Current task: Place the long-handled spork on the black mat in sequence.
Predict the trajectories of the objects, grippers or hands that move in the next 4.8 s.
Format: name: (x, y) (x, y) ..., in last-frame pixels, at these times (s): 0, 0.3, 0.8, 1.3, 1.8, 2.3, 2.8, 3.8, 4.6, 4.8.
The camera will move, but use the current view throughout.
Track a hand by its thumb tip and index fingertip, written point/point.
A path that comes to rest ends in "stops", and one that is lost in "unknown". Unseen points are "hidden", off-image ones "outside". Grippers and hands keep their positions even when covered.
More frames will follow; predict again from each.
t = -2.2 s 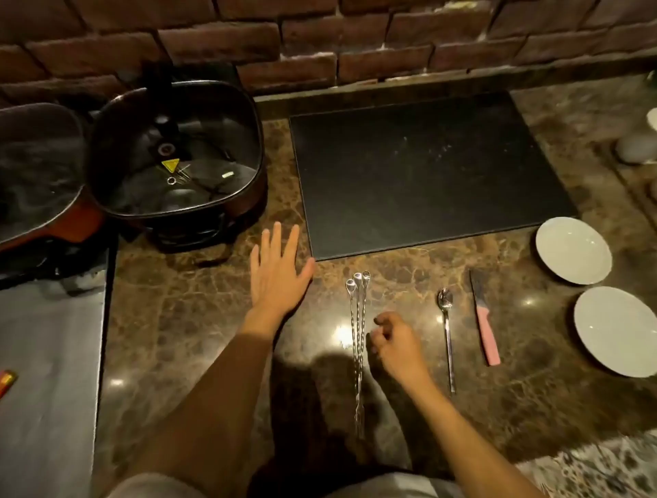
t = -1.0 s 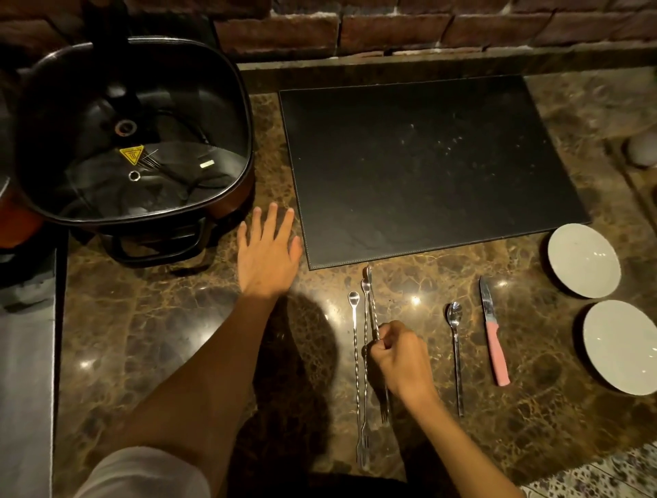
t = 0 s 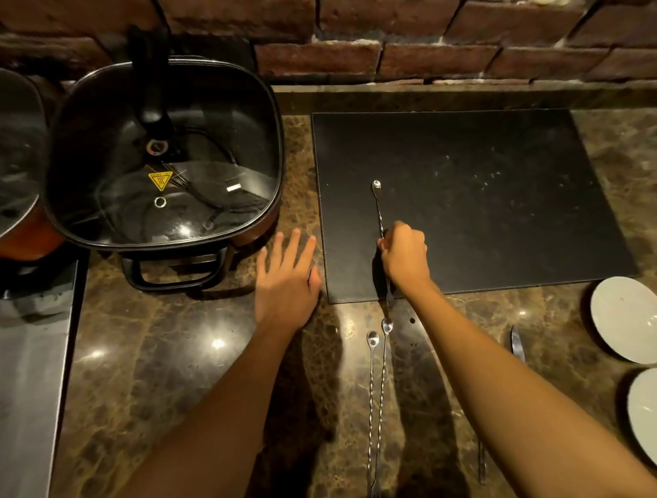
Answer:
long twisted metal spork: (382, 405) (382, 405) (382, 405) (384, 395) (362, 250) stops
long twisted metal spork: (371, 416) (371, 416) (371, 416) (371, 416) (371, 416) (371, 416) (371, 416) (344, 255) (338, 252) (339, 252)
right hand: (383, 238)/(390, 242) (397, 301)/(392, 308) (383, 404)/(384, 407) (391, 400)/(387, 405) (366, 241)/(367, 240) (369, 241)/(371, 244) (366, 409)/(382, 407) (348, 253)/(345, 255) (344, 245)/(345, 246) (383, 286)/(382, 287)

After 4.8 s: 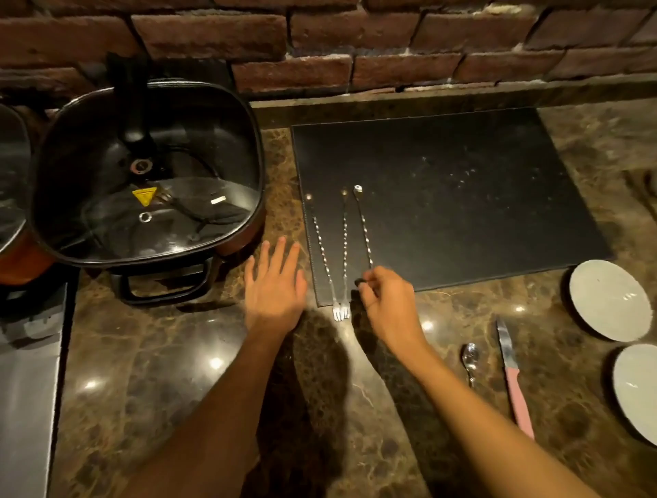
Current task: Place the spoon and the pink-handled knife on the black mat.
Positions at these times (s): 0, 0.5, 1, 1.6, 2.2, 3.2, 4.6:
metal spoon: (475, 393) (475, 393) (479, 387) (432, 238) (420, 234) stops
pink-handled knife: (512, 375) (512, 375) (512, 375) (512, 375) (512, 375) (537, 335) (471, 221)
left hand: (297, 271)/(291, 246) (414, 317)/(412, 280) (437, 344)/(438, 305) (438, 347)/(436, 305) (440, 345)/(438, 305) (490, 334)/(486, 301) (485, 338)/(483, 300)
right hand: (366, 284)/(365, 285) (480, 385)/(485, 389) (478, 376)/(476, 383) (435, 230)/(435, 229) (459, 237)/(459, 236) (535, 348)/(533, 344) (497, 237)/(498, 237)

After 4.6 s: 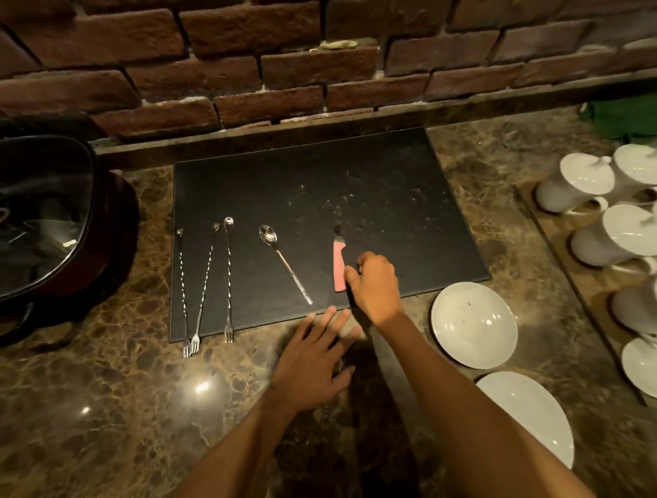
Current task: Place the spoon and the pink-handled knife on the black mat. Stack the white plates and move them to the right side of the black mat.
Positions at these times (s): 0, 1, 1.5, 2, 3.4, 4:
white plate: (528, 421) (528, 421) (516, 430) (495, 345) (453, 258) (439, 248)
left hand: (350, 369)/(354, 328) (455, 411)/(450, 398) (466, 434)/(471, 427) (444, 347)/(450, 344) (410, 265)/(411, 259) (400, 255)/(397, 251)
right hand: (351, 266)/(358, 265) (553, 399)/(542, 402) (535, 400)/(550, 416) (521, 319)/(526, 329) (489, 244)/(483, 252) (474, 235)/(469, 243)

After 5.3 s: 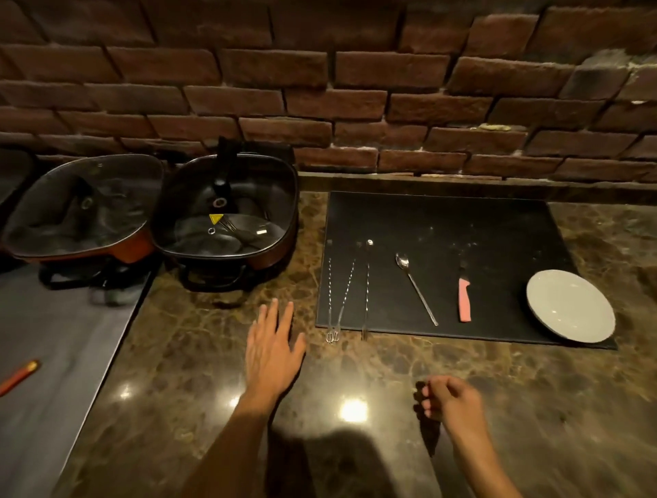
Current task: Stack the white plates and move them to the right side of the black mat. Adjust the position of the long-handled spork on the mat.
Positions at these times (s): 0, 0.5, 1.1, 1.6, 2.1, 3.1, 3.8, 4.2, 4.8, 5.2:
left hand: (301, 334)/(287, 303) (303, 310)/(294, 285) stops
right hand: (432, 382)/(422, 387) (351, 306)/(343, 308) (332, 282)/(332, 282) (331, 281)/(331, 285) (335, 279)/(333, 281) (351, 282)/(356, 280) (348, 282)/(348, 286) (350, 282)/(352, 282) (346, 282)/(346, 280) (345, 282)/(346, 280)

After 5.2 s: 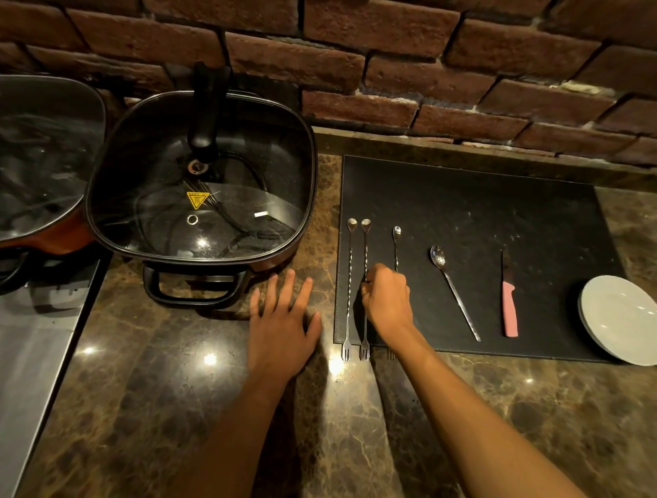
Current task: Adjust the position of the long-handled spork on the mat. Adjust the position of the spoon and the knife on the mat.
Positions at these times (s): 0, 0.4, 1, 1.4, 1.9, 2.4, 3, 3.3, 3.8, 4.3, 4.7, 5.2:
long twisted metal spork: (395, 285) (397, 290) (390, 285) (384, 285) stops
metal spoon: (455, 293) (455, 293) (455, 293) (455, 293) (455, 293) (455, 293) (455, 293) (455, 293) (455, 293) (456, 293) (461, 298) (431, 284)
left hand: (316, 314)/(304, 279) (316, 313)/(304, 279) (316, 312)/(305, 279) (316, 313)/(304, 280) (316, 313)/(304, 279) (316, 313)/(304, 281) (315, 313)/(303, 280) (315, 313)/(303, 280) (315, 312)/(303, 280) (314, 311)/(302, 281) (446, 398)/(451, 350) (453, 415)/(445, 374)
right hand: (370, 285)/(370, 281) (396, 283)/(402, 283) (396, 289)/(395, 290) (389, 289)/(389, 288) (387, 286)/(389, 287) (386, 285)/(388, 288) (385, 286)/(387, 288) (385, 286)/(387, 288) (400, 279)/(397, 286) (461, 301)/(462, 303) (468, 303)/(469, 306) (436, 289)/(439, 289)

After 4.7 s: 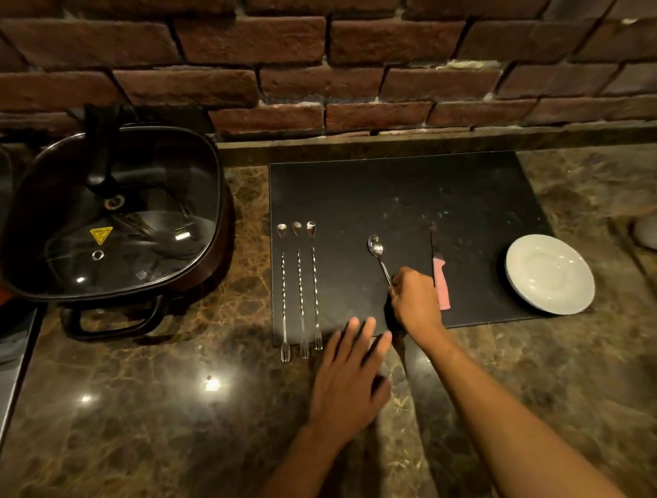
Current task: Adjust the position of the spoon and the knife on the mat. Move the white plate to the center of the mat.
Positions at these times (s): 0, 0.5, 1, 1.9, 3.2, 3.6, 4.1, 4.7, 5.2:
metal spoon: (390, 281) (362, 273) stops
pink-handled knife: (438, 266) (438, 266) (438, 266) (437, 265) (400, 261) stops
left hand: (385, 380)/(385, 333) (395, 395)/(388, 357) (398, 393)/(391, 353) (397, 392)/(390, 351) (397, 391)/(387, 352) (396, 392)/(389, 350) (398, 384)/(393, 349) (509, 289)/(494, 280) (514, 282)/(537, 278)
right hand: (397, 285)/(399, 288) (364, 277)/(368, 277) (362, 277)/(365, 277) (435, 281)/(443, 278) (403, 277)/(407, 273) (402, 277)/(408, 273) (433, 279)/(438, 280) (608, 267)/(593, 275) (575, 275)/(570, 281)

